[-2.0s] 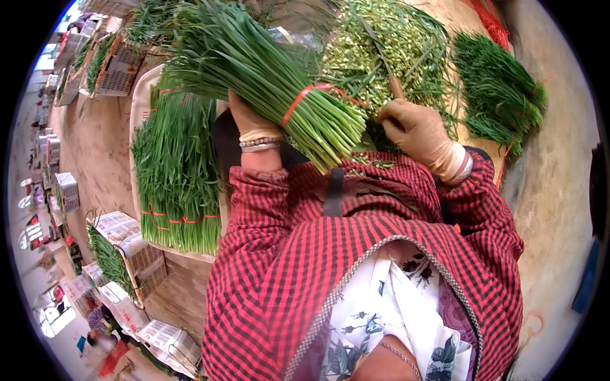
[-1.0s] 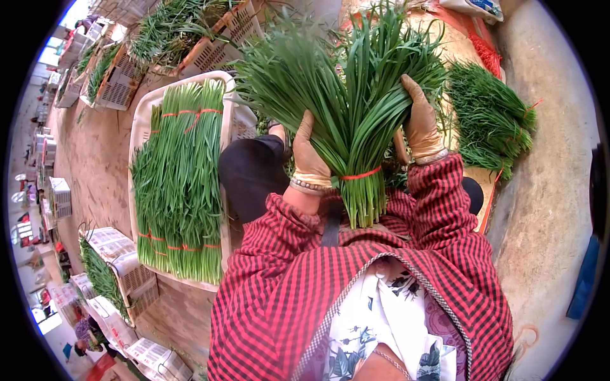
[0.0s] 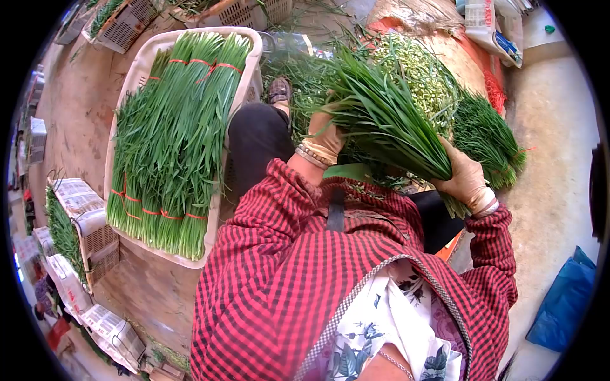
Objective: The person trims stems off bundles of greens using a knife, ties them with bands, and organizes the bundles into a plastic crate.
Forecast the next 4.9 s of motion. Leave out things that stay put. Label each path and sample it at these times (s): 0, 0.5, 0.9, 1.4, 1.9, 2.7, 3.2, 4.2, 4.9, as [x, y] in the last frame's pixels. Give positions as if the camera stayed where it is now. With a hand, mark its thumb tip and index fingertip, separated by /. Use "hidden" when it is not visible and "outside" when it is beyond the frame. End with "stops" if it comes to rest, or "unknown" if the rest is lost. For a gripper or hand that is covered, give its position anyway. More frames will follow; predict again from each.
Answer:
bundle of chives tied with a red band: [396, 129] [411, 137] [416, 142] [383, 139] [356, 112] [353, 98] [329, 92] [330, 98] [362, 82]
left hand: [347, 109]/[354, 101] [308, 70]/[300, 55] [438, 136]/[423, 90] [425, 105]/[421, 92] [357, 55]/[356, 57] [334, 77]/[358, 71] [293, 57]/[335, 57] [312, 61]/[357, 70] [383, 108]/[345, 54]
right hand: [433, 179]/[440, 135] [461, 160]/[468, 125] [466, 120]/[454, 101] [440, 96]/[428, 71] [359, 154]/[364, 144] [385, 53]/[356, 33] [405, 32]/[397, 22] [393, 40]/[379, 22] [343, 50]/[377, 11]

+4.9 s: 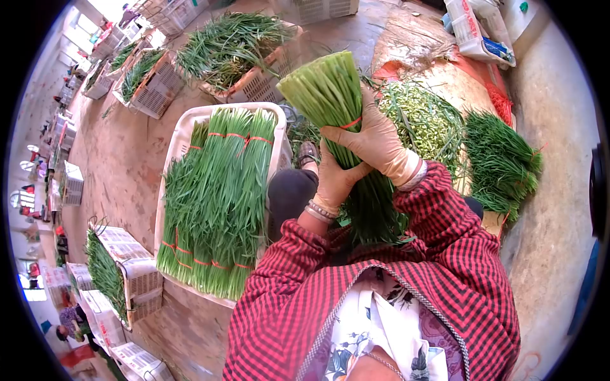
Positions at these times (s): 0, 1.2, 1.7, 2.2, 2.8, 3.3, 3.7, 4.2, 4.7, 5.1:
bundle of chives tied with a red band: [351, 148] [365, 162] [375, 163] [367, 159] [102, 179] [180, 166] [142, 185] [153, 278] [162, 279] [164, 279]
left hand: [372, 164]/[337, 126] [371, 175]/[360, 148] [380, 181]/[366, 153] [374, 176]/[346, 138] [112, 176]/[89, 159] [184, 162]/[171, 148] [138, 178]/[129, 178] [136, 271]/[129, 255] [142, 269]/[136, 256] [143, 269]/[137, 255]
right hand: [327, 129]/[349, 85] [384, 101]/[377, 84] [417, 56]/[415, 39] [373, 60]/[377, 57] [413, 107]/[410, 99] [405, 154]/[403, 150] [304, 124]/[299, 120] [176, 177]/[179, 174] [182, 185]/[185, 177] [183, 181]/[184, 179]

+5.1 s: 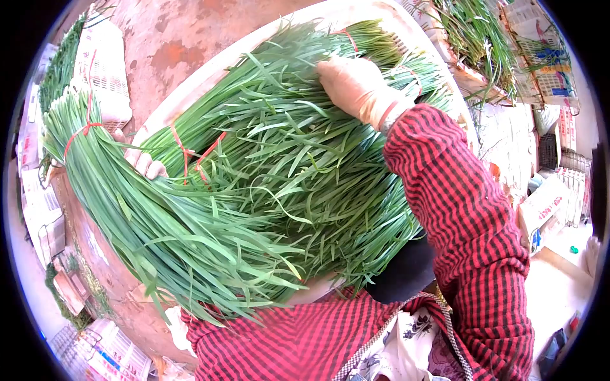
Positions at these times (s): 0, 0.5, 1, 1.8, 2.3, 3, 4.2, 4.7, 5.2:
bundle of chives tied with a red band: [157, 214] [157, 207] [104, 93] [339, 62] [341, 73] [409, 108] hidden hidden [396, 100]
bundle of chives tied with a red band: [494, 316] [494, 316] [494, 316] [494, 316] [494, 316] [494, 316] [471, 302] [472, 317] [498, 342]
left hand: [118, 165]/[122, 128] [115, 161]/[124, 154] [84, 63]/[80, 30] [375, 71]/[367, 26] [373, 85]/[364, 54] [449, 135]/[459, 110] [466, 294]/[469, 292] [467, 295]/[471, 293] [504, 318]/[505, 306]
right hand: [324, 79]/[326, 76] [356, 103]/[344, 111] [510, 223]/[510, 227] [476, 262]/[477, 264] [480, 265]/[481, 265] [455, 331]/[454, 330] [467, 303]/[459, 305] [466, 319]/[463, 318] [479, 352]/[484, 340]

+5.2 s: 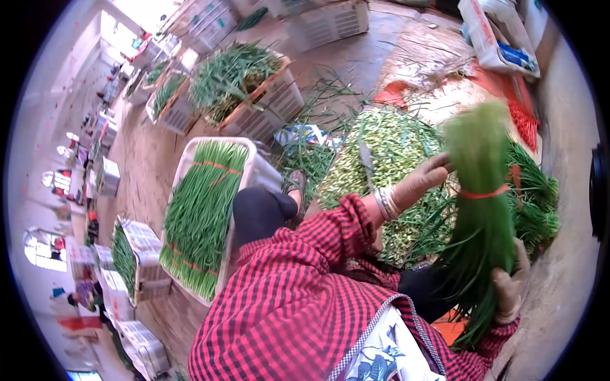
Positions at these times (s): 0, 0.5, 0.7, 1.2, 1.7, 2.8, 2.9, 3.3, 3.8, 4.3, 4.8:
bundle of chives tied with a red band: [479, 219] [307, 202] [226, 179] [259, 181] [297, 196] [300, 196] [301, 196] [294, 201] [355, 184] [312, 193] [296, 195]
knife with a wooden handle: [370, 176] [370, 176] [372, 189] [380, 201] [395, 200] [383, 194] [380, 190] [378, 186] [376, 192] [374, 199] [374, 199]
left hand: [441, 175]/[456, 158] [206, 159]/[232, 131] [140, 185]/[160, 147] [333, 197]/[324, 155] [367, 213]/[360, 158] [370, 209]/[363, 185] [369, 209]/[363, 185] [338, 216]/[346, 175] [334, 221]/[341, 204] [288, 186]/[317, 182] [268, 189]/[294, 184]
right hand: [498, 268]/[505, 234] [367, 230]/[368, 213] [374, 224]/[391, 215] [378, 221]/[384, 211] [396, 248]/[404, 241] [385, 225]/[396, 224] [381, 222]/[390, 220] [379, 211]/[388, 211] [364, 229]/[370, 208] [339, 261]/[336, 244] [331, 277]/[328, 266]

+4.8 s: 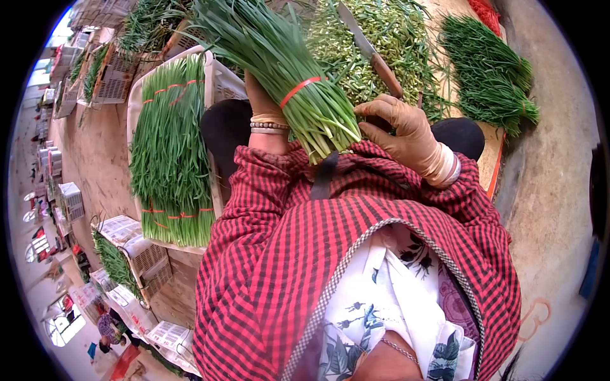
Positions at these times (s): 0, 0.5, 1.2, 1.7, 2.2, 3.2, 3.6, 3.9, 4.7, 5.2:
bundle of chives tied with a red band: [276, 69] [267, 72] [266, 72] [256, 70] [261, 72] [221, 71] [238, 64] [212, 74] [228, 61] [222, 71]
left hand: [245, 58]/[278, 41] [235, 58]/[264, 39] [237, 66]/[261, 49] [226, 63]/[247, 44] [230, 65]/[249, 47] [191, 73]/[209, 51] [213, 66]/[227, 49] [186, 79]/[202, 59] [218, 72]/[234, 57] [199, 80]/[213, 61]
right hand: [366, 127]/[359, 111] [371, 120]/[354, 98] [389, 133]/[379, 124] [340, 110]/[342, 111] [339, 116]/[344, 119] [379, 99]/[375, 87] [319, 104]/[323, 99] [393, 127]/[392, 119] [323, 123]/[326, 130] [356, 99]/[357, 92]

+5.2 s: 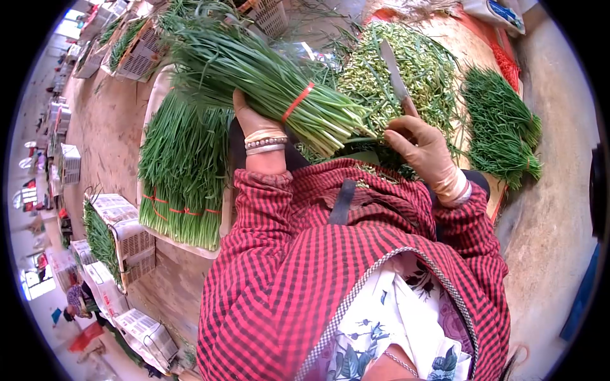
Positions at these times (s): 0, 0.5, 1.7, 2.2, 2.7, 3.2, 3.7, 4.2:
bundle of chives tied with a red band: [262, 81] [270, 82] [340, 89] [353, 96] [353, 92] [344, 89] [388, 100] [353, 101]
left hand: [238, 83]/[255, 68] [241, 79]/[258, 65] [326, 84]/[325, 79] [337, 91]/[337, 84] [338, 94]/[341, 87] [324, 79]/[326, 75] [351, 104]/[348, 110] [334, 79]/[354, 79]
right hand: [385, 139]/[387, 133] [399, 166]/[402, 162] [437, 76]/[430, 80] [376, 113]/[376, 105] [364, 113]/[368, 102] [420, 99]/[424, 89] [391, 130]/[386, 112] [396, 85]/[392, 89]

